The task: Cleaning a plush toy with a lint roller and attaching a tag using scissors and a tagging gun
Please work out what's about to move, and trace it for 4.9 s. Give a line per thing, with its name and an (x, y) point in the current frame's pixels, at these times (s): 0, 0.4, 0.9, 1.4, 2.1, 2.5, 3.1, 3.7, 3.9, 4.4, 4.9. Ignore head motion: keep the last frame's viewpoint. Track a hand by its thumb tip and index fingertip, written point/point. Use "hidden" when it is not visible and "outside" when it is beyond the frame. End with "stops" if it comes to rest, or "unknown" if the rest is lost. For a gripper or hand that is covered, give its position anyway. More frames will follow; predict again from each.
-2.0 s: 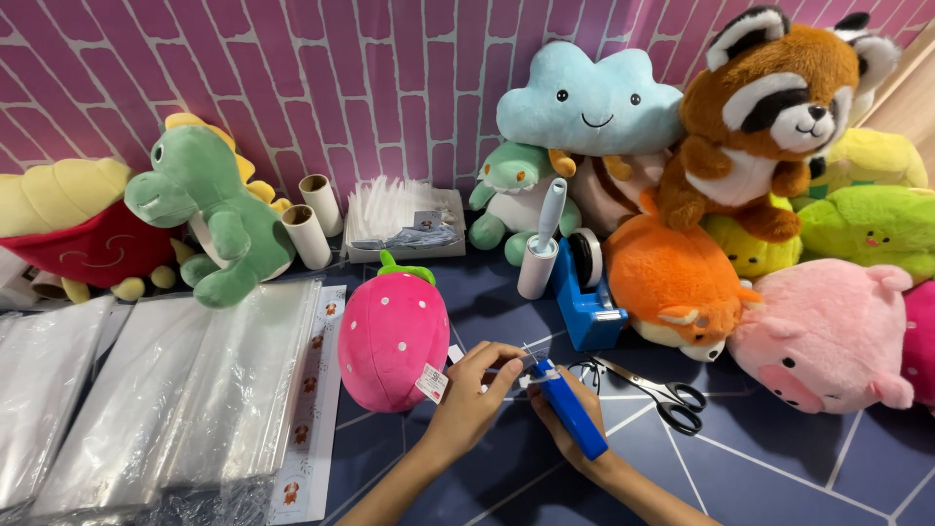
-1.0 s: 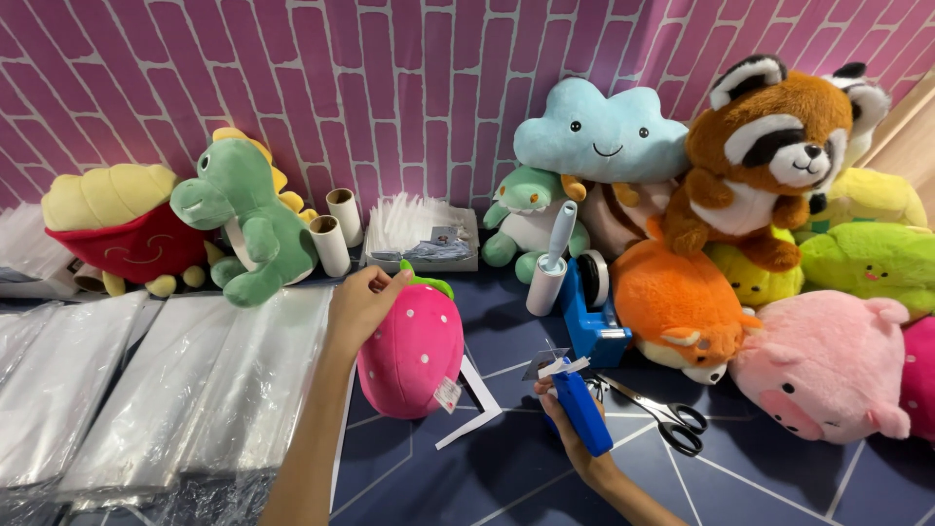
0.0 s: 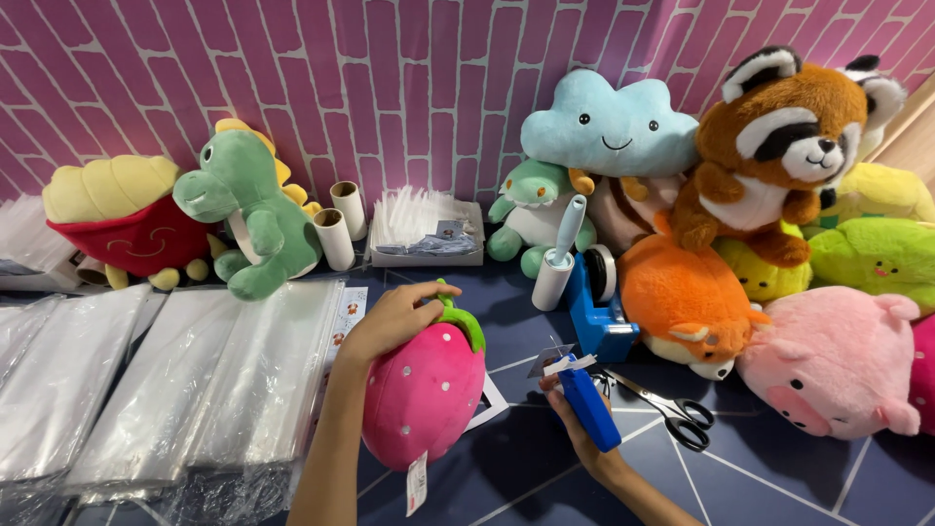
pink strawberry plush toy: (425, 386) (422, 369) (450, 355) (470, 342) (472, 342) (469, 340) (476, 360) (480, 364) stops
blue tagging gun: (586, 403) (587, 403) (585, 405) (599, 349) (574, 366) (586, 355) (589, 361) (570, 355) (565, 350) (560, 352) (556, 352)
small white tag with cartoon print: (552, 361) (552, 361) (555, 361) (564, 297) (538, 317) (541, 310) (540, 316) (517, 315) stops
left hand: (434, 306)/(462, 297) (429, 287)/(445, 256) (460, 282)/(444, 265) (476, 285)/(466, 264) (470, 278)/(451, 247) (458, 272)/(451, 251) (491, 290)/(484, 278) (499, 299)/(494, 279) stops
right hand: (552, 392)/(543, 385) (553, 391)/(544, 380) (550, 391)/(547, 379) (558, 332)/(547, 335) (535, 352)/(530, 347) (545, 348)/(535, 346) (546, 349)/(545, 339) (535, 347)/(539, 326) (533, 340)/(536, 326) (527, 344)/(536, 328) (526, 345)/(534, 332)

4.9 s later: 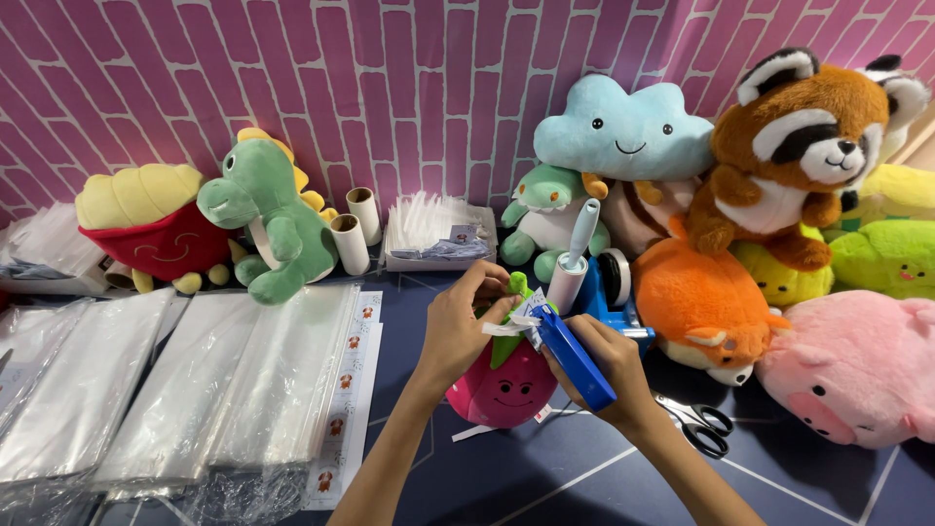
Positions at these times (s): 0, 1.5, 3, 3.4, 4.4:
pink strawberry plush toy: (503, 367) (504, 368) (496, 373) (496, 377) (485, 373)
blue tagging gun: (574, 357) (564, 358) (553, 370) (550, 374) (538, 382)
small white tag with cartoon print: (530, 314) (530, 307) (520, 321) (521, 325) (502, 321)
left hand: (518, 298)/(511, 284) (505, 303)/(515, 291) (508, 323)/(510, 316) (504, 325)/(511, 318) (486, 314)/(477, 312)
right hand: (543, 349)/(552, 336) (544, 352)/(558, 332) (535, 358)/(549, 344) (538, 351)/(556, 355) (524, 368)/(541, 357)

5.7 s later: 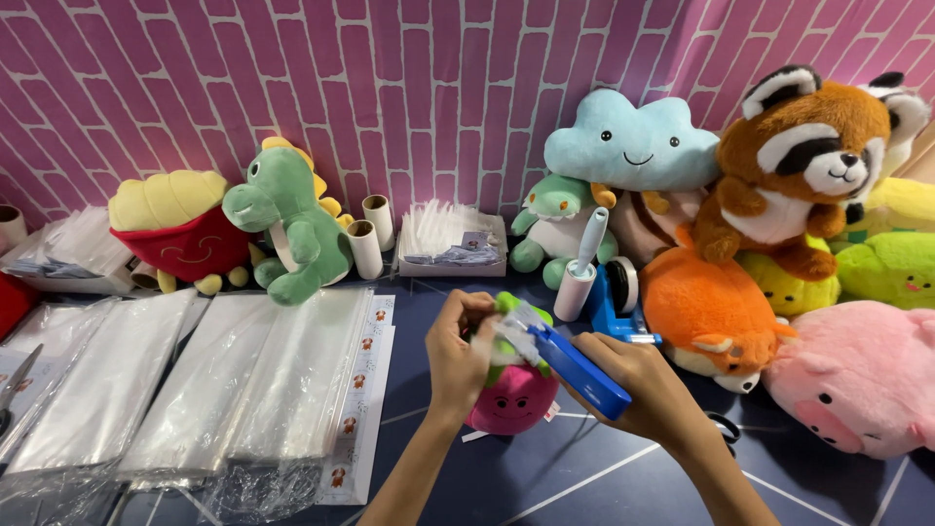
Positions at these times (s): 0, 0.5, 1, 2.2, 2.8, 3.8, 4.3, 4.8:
blue tagging gun: (577, 370) (632, 323) (612, 388) (627, 405) stops
small white tag with cartoon print: (522, 324) (521, 316) (522, 321) (516, 334) (516, 341) (509, 329) (515, 359) (534, 337)
left hand: (492, 319)/(493, 312) (490, 309)/(490, 288) (492, 316)/(496, 300) (489, 318)/(494, 308) (494, 310)/(499, 303) (493, 310)/(495, 312) (499, 344)/(505, 311) (502, 322)/(522, 316)
right hand: (564, 381)/(573, 356) (600, 328)/(605, 317) (598, 376)/(599, 384) (544, 379)/(557, 310) (522, 365)/(522, 304) (522, 360)/(526, 298) (531, 353)/(529, 295) (539, 347)/(526, 301)

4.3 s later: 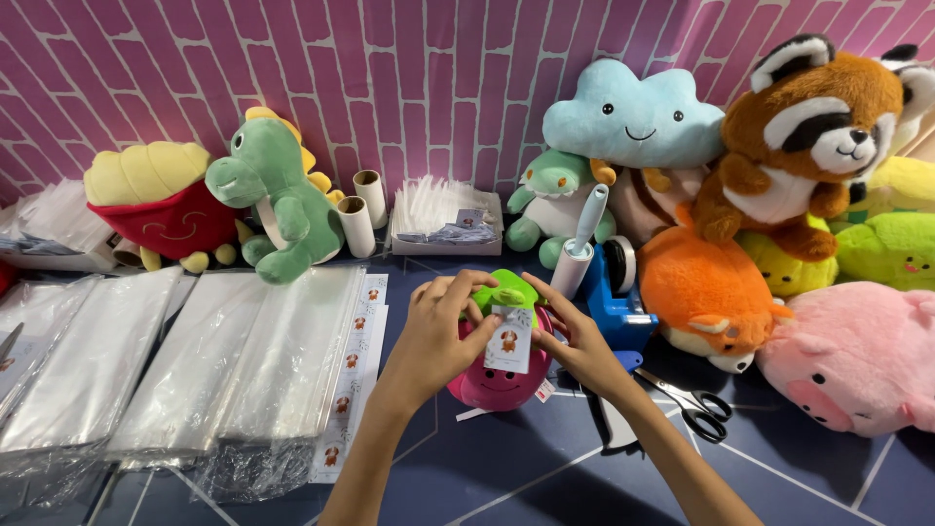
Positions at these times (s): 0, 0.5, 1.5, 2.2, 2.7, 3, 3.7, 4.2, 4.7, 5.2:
small white tag with cartoon print: (508, 339) (527, 317) (510, 329) (506, 327) stops
left hand: (492, 323)/(498, 290) (495, 301)/(515, 295) (508, 296)/(516, 288) (499, 300)/(510, 286) (497, 296)/(511, 287) (496, 297)/(511, 289) (494, 298)/(512, 288) (490, 293)/(507, 285) (495, 294)/(509, 285) (505, 304)/(509, 286)
right hand: (524, 333)/(523, 274) (533, 327)/(520, 280) (507, 347)/(515, 277) (516, 341)/(518, 283) (509, 342)/(516, 277) stops

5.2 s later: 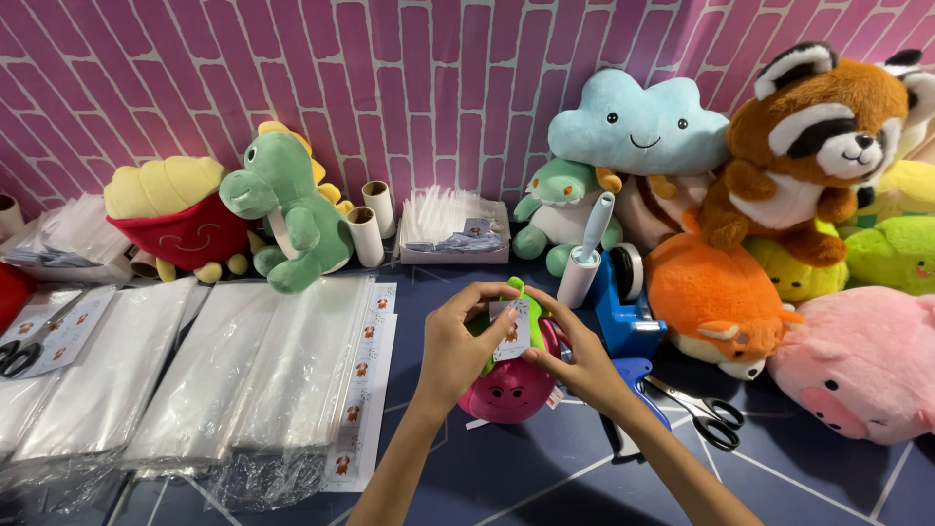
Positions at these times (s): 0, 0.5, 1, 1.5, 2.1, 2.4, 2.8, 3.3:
pink strawberry plush toy: (507, 362) (507, 360) (503, 356) (502, 351) (503, 347) (504, 330) (487, 283) (485, 274)
small white tag with cartoon print: (510, 329) (513, 329) (509, 324) (514, 322) (515, 310) (516, 288) (488, 221) (487, 221)
left hand: (513, 312)/(517, 294) (511, 302)/(519, 294) (490, 291)/(503, 284) (445, 321)/(455, 300) (484, 396)/(448, 334) (488, 381)/(448, 335) (468, 307)/(442, 279) (468, 300)/(440, 265)
right hand: (515, 352)/(524, 284) (517, 347)/(525, 281) (511, 372)/(531, 277) (529, 358)/(546, 277) (541, 374)/(537, 318) (546, 358)/(539, 307) (520, 328)/(530, 264) (518, 318)/(520, 258)

